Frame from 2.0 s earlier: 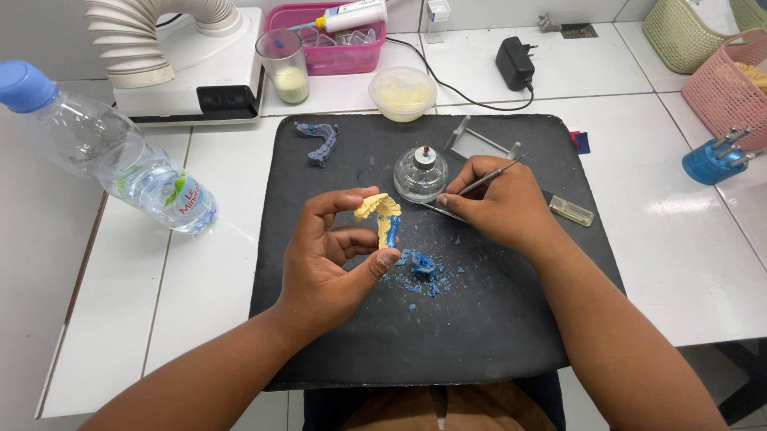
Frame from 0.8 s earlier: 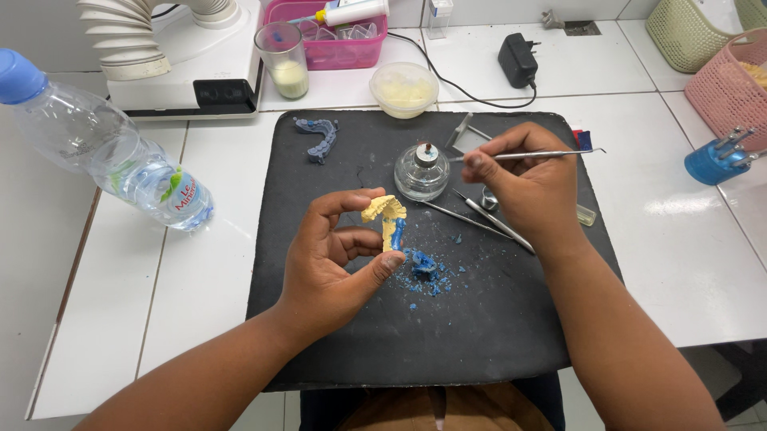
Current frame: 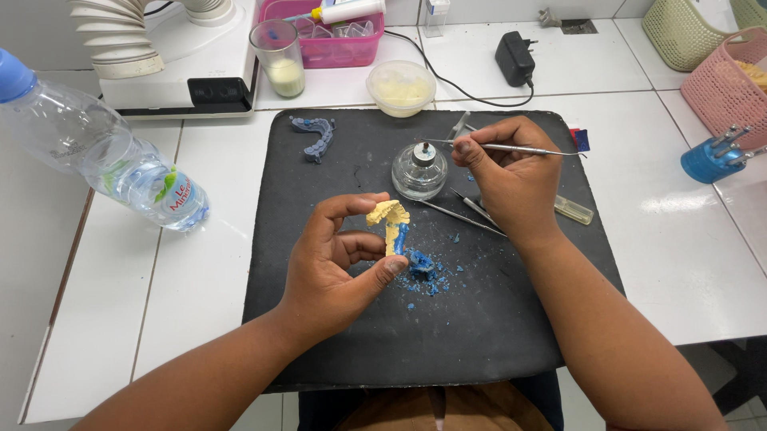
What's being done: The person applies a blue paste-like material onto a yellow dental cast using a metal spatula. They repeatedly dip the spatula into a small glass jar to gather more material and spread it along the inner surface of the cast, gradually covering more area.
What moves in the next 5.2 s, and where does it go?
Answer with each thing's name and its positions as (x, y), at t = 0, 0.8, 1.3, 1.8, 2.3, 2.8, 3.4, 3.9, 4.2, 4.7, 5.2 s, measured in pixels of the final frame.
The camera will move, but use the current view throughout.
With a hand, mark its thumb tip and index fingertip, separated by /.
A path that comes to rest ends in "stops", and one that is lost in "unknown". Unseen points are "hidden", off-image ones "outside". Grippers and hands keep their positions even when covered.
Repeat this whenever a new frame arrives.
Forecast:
yellow dental cast with blue wax: (393, 224) (385, 223) (391, 241) stops
double-ended metal wax spatula: (507, 147) (514, 161) (511, 222) (512, 227) (512, 228) (511, 228) (512, 235) (511, 241) (513, 242) (515, 235) (521, 235)
left hand: (398, 262)/(372, 205) (390, 262)/(366, 204) (396, 288)/(377, 225) (399, 295)/(383, 234) (398, 297)/(384, 237) (398, 297)/(384, 238) (401, 295)/(386, 241) (404, 298)/(387, 243) (401, 296)/(384, 243) (396, 299)/(379, 235) (394, 293)/(371, 229)
right hand: (463, 138)/(474, 140) (476, 155)/(483, 155) (472, 226)/(484, 225) (469, 230)/(478, 221) (467, 232)/(477, 230) (466, 233)/(478, 231) (462, 237)/(474, 235) (458, 241)/(469, 236) (462, 242)/(474, 241) (473, 235)/(487, 232) (476, 235)/(489, 233)

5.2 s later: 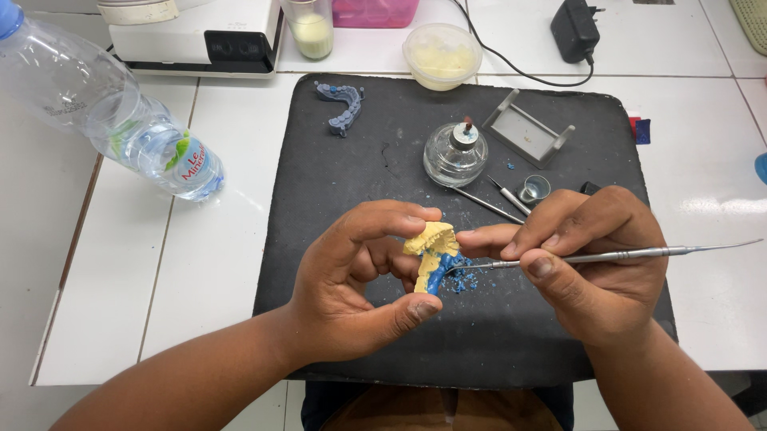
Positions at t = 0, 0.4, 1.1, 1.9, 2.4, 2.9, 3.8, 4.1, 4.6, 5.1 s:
yellow dental cast with blue wax: (431, 254) (431, 253) (430, 256) (424, 247) (425, 250) (427, 251) (429, 246) (429, 243) (422, 232) (416, 236)
double-ended metal wax spatula: (599, 257) (600, 256) (597, 252) (603, 254) (593, 254) (601, 235) (566, 150) (567, 149) (584, 172) (574, 239)
left hand: (430, 308)/(411, 231) (432, 310)/(408, 235) (435, 314)/(415, 239) (434, 303)/(406, 234) (436, 308)/(408, 240) (436, 307)/(412, 240) (439, 295)/(418, 228) (437, 288)/(417, 224) (429, 278)/(406, 214) (430, 286)/(409, 223)
right hand: (538, 250)/(556, 248) (536, 249)/(553, 241) (531, 246)/(545, 248) (530, 252)/(553, 243) (515, 252)/(537, 238) (542, 235)/(556, 229) (514, 135)/(529, 131) (516, 132)/(530, 131) (531, 166)/(545, 168) (513, 245)/(535, 242)

